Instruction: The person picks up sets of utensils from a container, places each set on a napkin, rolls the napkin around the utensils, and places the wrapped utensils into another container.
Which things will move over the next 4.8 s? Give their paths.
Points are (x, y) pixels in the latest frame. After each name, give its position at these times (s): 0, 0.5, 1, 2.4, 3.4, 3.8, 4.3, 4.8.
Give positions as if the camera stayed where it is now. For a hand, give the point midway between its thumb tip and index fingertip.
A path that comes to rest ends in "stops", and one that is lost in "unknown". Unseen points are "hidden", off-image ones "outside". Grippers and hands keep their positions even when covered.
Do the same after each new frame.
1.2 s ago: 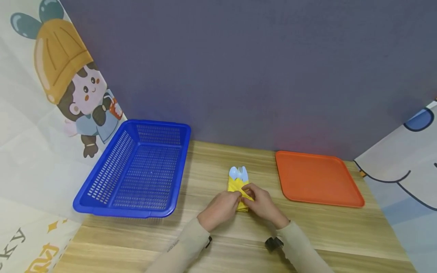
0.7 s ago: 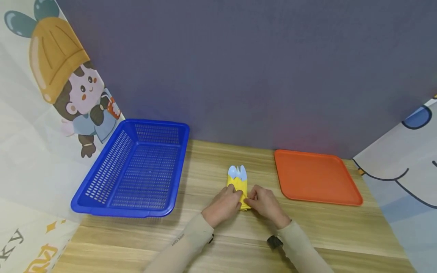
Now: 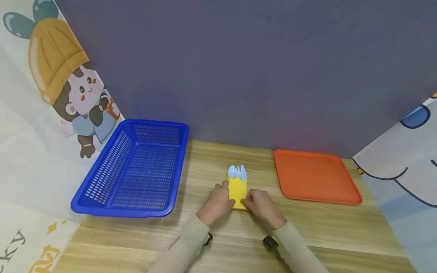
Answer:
yellow napkin bundle with pale blue utensils: (238, 188) (239, 188) (240, 187) (244, 180) (240, 186) (238, 187) (239, 188) (232, 177)
left hand: (233, 194) (239, 200) (242, 199) (240, 192) (237, 202) (238, 201) (238, 201) (227, 192)

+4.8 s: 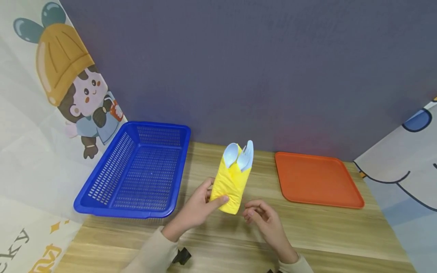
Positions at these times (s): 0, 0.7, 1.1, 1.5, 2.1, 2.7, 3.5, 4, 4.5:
yellow napkin bundle with pale blue utensils: (233, 179) (169, 146) (169, 160) (172, 163) (171, 165) (171, 165) (171, 165) (170, 166) hidden
left hand: (227, 193) (168, 156) (167, 169) (170, 174) (168, 174) (169, 176) (169, 175) (170, 180) unknown

